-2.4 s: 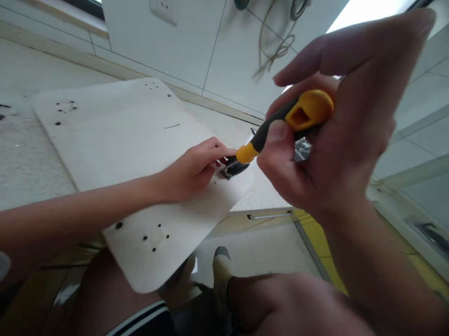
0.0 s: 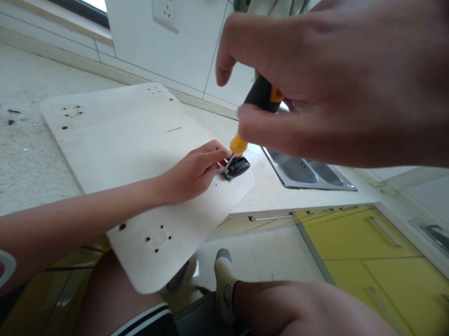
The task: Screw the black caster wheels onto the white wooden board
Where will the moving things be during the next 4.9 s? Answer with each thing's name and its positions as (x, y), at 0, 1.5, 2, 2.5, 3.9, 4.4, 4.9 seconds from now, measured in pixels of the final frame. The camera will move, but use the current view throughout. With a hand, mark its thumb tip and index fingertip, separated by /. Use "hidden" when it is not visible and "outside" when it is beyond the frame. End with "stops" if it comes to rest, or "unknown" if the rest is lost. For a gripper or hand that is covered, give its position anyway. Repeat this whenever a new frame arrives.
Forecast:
yellow and black screwdriver: (248, 121) (244, 121) (245, 121) (246, 113) (312, 140) (311, 149) (310, 156)
black caster wheel: (237, 167) (238, 167) (237, 168) (238, 167) (234, 174) (234, 174) (228, 173)
left hand: (216, 162)/(233, 165) (217, 164)/(241, 159) (220, 169)/(243, 157) (221, 171)/(239, 159) (108, 79)/(107, 79) (28, 105)/(3, 92) (239, 177)/(237, 164)
right hand: (229, 107)/(224, 75) (225, 95)/(244, 95) (233, 98)/(222, 87) (219, 108)/(220, 76) (351, 128)/(360, 130) unknown

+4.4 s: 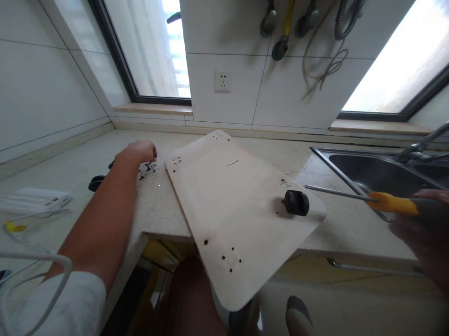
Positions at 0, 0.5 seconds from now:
yellow and black screwdriver: (416, 174) (420, 183)
left hand: (163, 162)/(156, 158) (305, 209)/(299, 194)

